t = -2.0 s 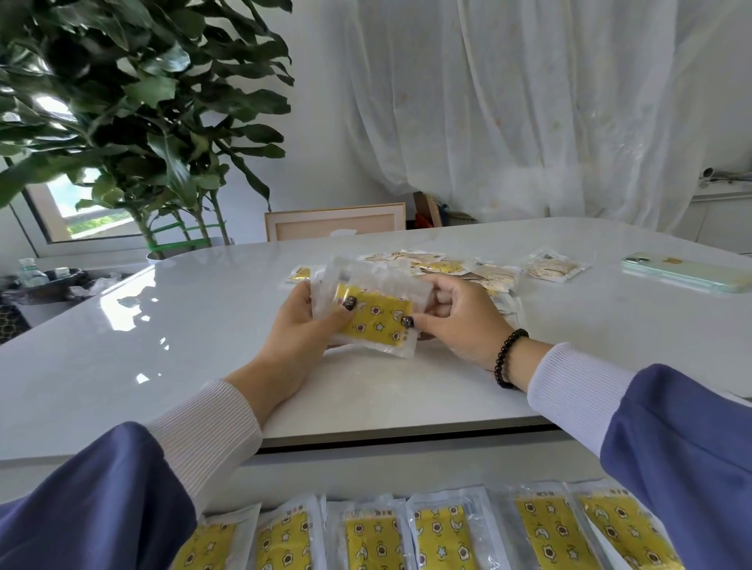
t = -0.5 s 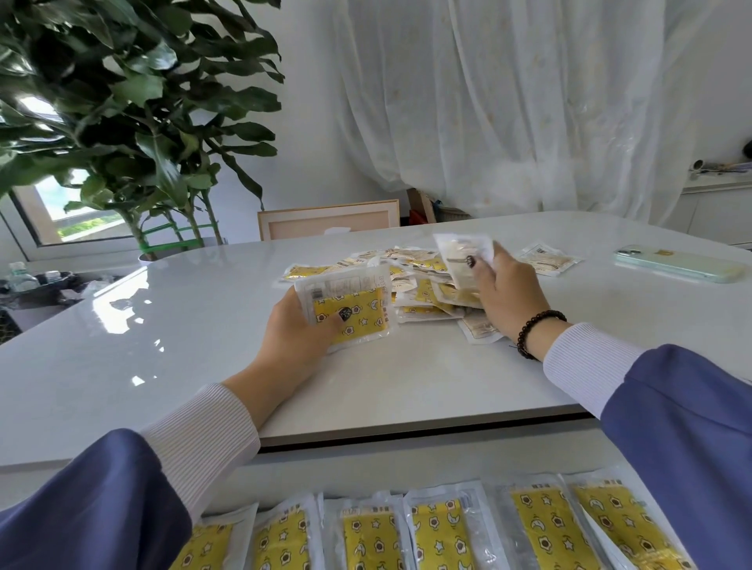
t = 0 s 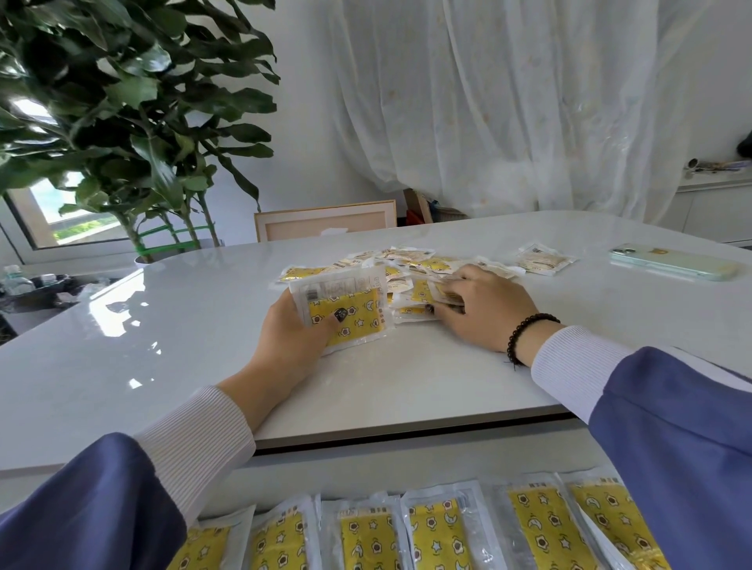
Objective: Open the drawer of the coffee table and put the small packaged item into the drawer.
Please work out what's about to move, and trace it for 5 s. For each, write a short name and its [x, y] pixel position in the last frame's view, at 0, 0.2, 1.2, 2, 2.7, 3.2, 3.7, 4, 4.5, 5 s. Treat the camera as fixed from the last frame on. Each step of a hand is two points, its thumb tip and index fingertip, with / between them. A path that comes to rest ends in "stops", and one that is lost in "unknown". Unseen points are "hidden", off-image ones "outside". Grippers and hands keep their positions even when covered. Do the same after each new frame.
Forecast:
stack of yellow patterned packets: [343, 310] [342, 311] [344, 310] [344, 309] [324, 312] [251, 381] [205, 385] [212, 384] [220, 384] [219, 385]
bunch of yellow patterned packets: [452, 294] [461, 264] [452, 278] [486, 309] [442, 329] outside outside outside outside outside
left hand: [338, 316]/[333, 287] [337, 315]/[333, 287] [338, 315]/[336, 288] [338, 317]/[333, 291] [326, 319]/[310, 301] [275, 366]/[251, 343] [242, 368]/[250, 349] stops
right hand: [434, 298]/[447, 297] [460, 267]/[466, 288] [471, 283]/[466, 243] [510, 321]/[508, 308] [444, 355]/[426, 316] outside [201, 550]/outside outside outside [228, 569]/[187, 537]

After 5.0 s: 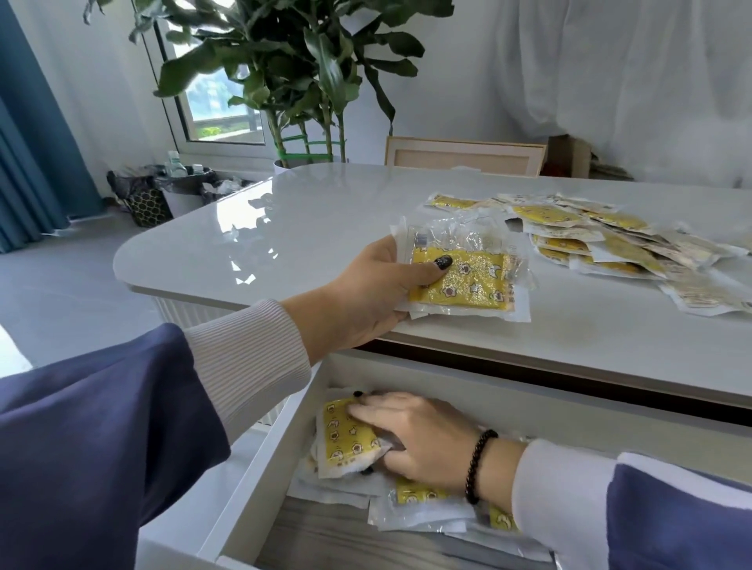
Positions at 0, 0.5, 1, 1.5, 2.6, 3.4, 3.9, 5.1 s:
stack of yellow patterned packets: [462, 275] [460, 272] [455, 397] [474, 464] [603, 497] [583, 466] stops
bunch of yellow patterned packets: [350, 435] [336, 434] [374, 415] stops
stack of yellow patterned packets: hidden hidden hidden hidden hidden [658, 219] [595, 228] [536, 268]
bunch of yellow patterned packets: hidden hidden hidden hidden hidden [657, 246] [657, 246] [673, 221]
left hand: [444, 272]/[442, 258] [444, 271]/[442, 257] [440, 384]/[438, 360] [481, 431]/[443, 394] [581, 539]/[584, 463] [674, 372]/[709, 373] [569, 245]/[570, 216] [538, 247]/[525, 236]
right hand: [379, 443]/[345, 405] [329, 445]/[357, 431] [524, 439]/[488, 447] [497, 487]/[491, 459] [623, 510]/[718, 562] [667, 370]/[699, 415] [661, 256]/[664, 236] [697, 235]/[688, 253]

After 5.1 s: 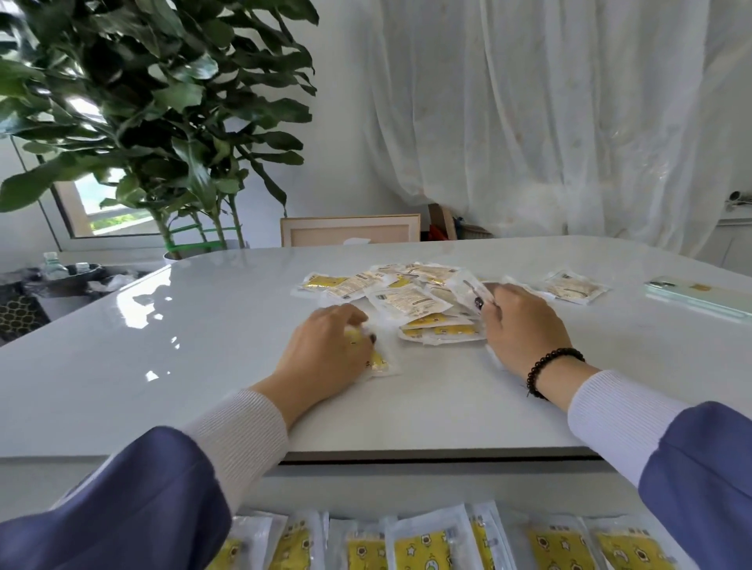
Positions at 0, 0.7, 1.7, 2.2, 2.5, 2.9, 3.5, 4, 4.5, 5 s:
stack of yellow patterned packets: [367, 350] [363, 357] [319, 322] [298, 322] [298, 326] [303, 330] stops
bunch of yellow patterned packets: [468, 291] [386, 293] [399, 307] [417, 296] [431, 309] [410, 314] [384, 352] [396, 364] [393, 337] [385, 342]
left hand: [372, 328]/[364, 316] [328, 347]/[333, 332] [299, 337]/[302, 324] [270, 332]/[297, 304] [279, 318]/[299, 316] [285, 327]/[303, 319] [287, 328]/[306, 322] [286, 329]/[304, 318] [283, 326]/[298, 311] [285, 329]/[300, 313]
right hand: [492, 298]/[492, 313] [403, 300]/[388, 273] [397, 328]/[400, 306] [461, 295]/[434, 243] [462, 298]/[454, 292] [398, 329]/[411, 311] [412, 387]/[413, 392] [374, 383]/[400, 345] [366, 351]/[392, 322] [349, 365]/[374, 309]

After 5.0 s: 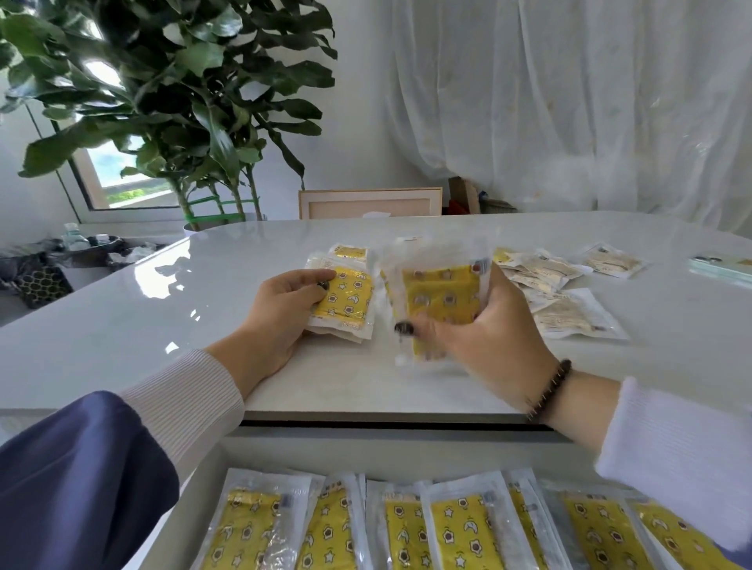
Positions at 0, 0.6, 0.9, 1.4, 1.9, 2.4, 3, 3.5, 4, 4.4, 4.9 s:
stack of yellow patterned packets: [343, 297] [347, 299] [348, 300] [348, 301] [350, 303] [386, 312] [550, 444] [649, 531] [620, 545] [637, 552] [624, 534]
bunch of yellow patterned packets: [441, 303] [413, 518] [388, 545] [389, 546] [391, 532] [406, 529] stops
left hand: [321, 295]/[337, 278] [323, 297]/[339, 280] [323, 297]/[339, 279] [325, 297]/[342, 280] [328, 295]/[344, 281] [384, 324]/[360, 273] [507, 451]/[520, 389] [555, 554]/[573, 513] outside/[554, 528] [534, 475]/[573, 484] [447, 316]/[453, 296]
right hand: [401, 326]/[423, 271] [386, 489]/[414, 476] [397, 510]/[424, 463] outside/[363, 494] outside/[388, 486] [494, 513]/[460, 504] [567, 452]/[538, 450] [655, 540]/[627, 510] [618, 538]/[643, 534] [636, 504]/[628, 487] [546, 327]/[547, 300]

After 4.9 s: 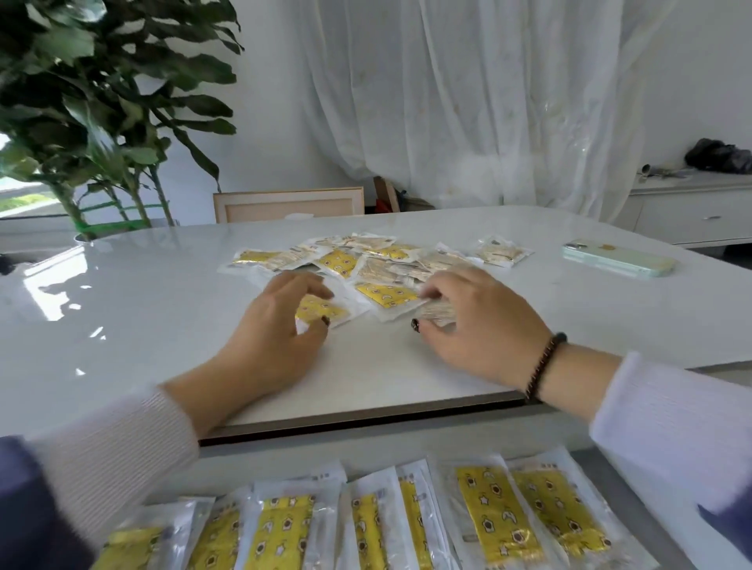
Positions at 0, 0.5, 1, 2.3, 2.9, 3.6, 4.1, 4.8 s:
yellow patterned packets in clear wrap: [321, 308] [300, 295] [306, 288] [269, 284] [283, 298] [157, 496] [196, 562] [185, 542]
yellow patterned packets in clear wrap: [437, 310] [434, 291] [403, 277] [362, 296] [366, 295] [366, 295] [366, 295] [357, 296]
packet with pale printed back: hidden hidden hidden [409, 259] [404, 272] [402, 276] [401, 275] [404, 270]
left hand: [328, 318]/[334, 297] [323, 307]/[273, 258] [307, 290]/[280, 256] [251, 272]/[243, 264] [260, 271]/[251, 273] [169, 426]/[187, 419] [210, 493]/[174, 461] [297, 384]/[263, 405]
right hand: [416, 320]/[419, 294] [429, 309]/[423, 272] [422, 263]/[430, 256] [350, 293]/[370, 287] [389, 281]/[421, 263] [392, 296]/[417, 273] [399, 294]/[416, 279] [354, 309]/[350, 292]

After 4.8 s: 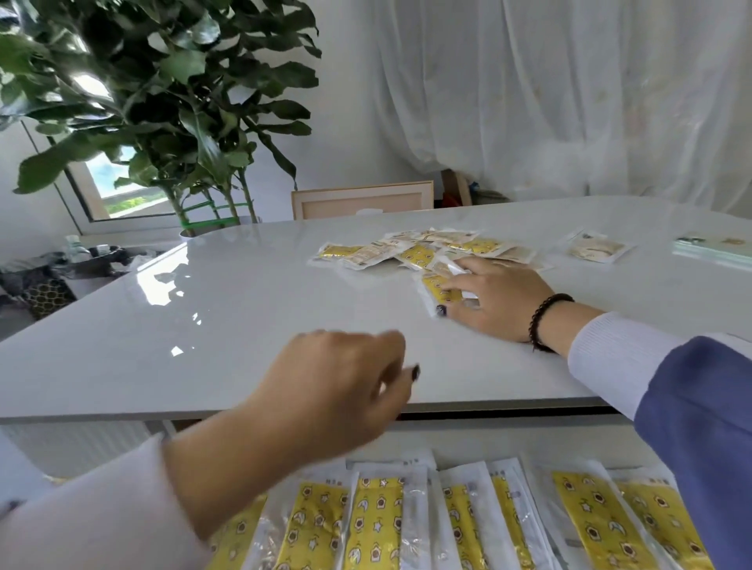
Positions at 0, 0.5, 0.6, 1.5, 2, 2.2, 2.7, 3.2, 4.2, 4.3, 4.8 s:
yellow patterned packets in clear wrap: [444, 290] [430, 312] [431, 306] [434, 281] [433, 282] [422, 288] [370, 266] [353, 263] [369, 259] [372, 264] [366, 290]
packet with pale printed back: hidden [457, 266] [457, 266] hidden hidden hidden [451, 269] [399, 297] stops
packet with pale printed back: [512, 265] [535, 259] [535, 259] [535, 259] [535, 259] [535, 259] [525, 261] [460, 294] [478, 309] stops
yellow patterned packet: hidden [488, 243] [488, 243] [488, 243] [488, 243] [488, 243] [488, 243] [467, 246] [443, 250] [432, 263] [436, 277]
left hand: [410, 372]/[380, 389] [397, 293]/[389, 290] [408, 300]/[400, 299] [383, 257]/[387, 255] [432, 257]/[405, 252] [442, 287]/[421, 267] [368, 262]/[352, 249] [353, 257]/[338, 251] [346, 237]/[346, 254] [348, 240]/[346, 262] [336, 262]/[335, 282]
right hand: [444, 303]/[438, 287] [422, 337]/[431, 315] [428, 327]/[430, 311] [440, 285]/[454, 275] [437, 287]/[446, 270] [420, 302]/[436, 271] [458, 285]/[473, 256] [453, 269]/[466, 252] [412, 226]/[420, 215] [402, 242]/[406, 235] [409, 265]/[408, 275]

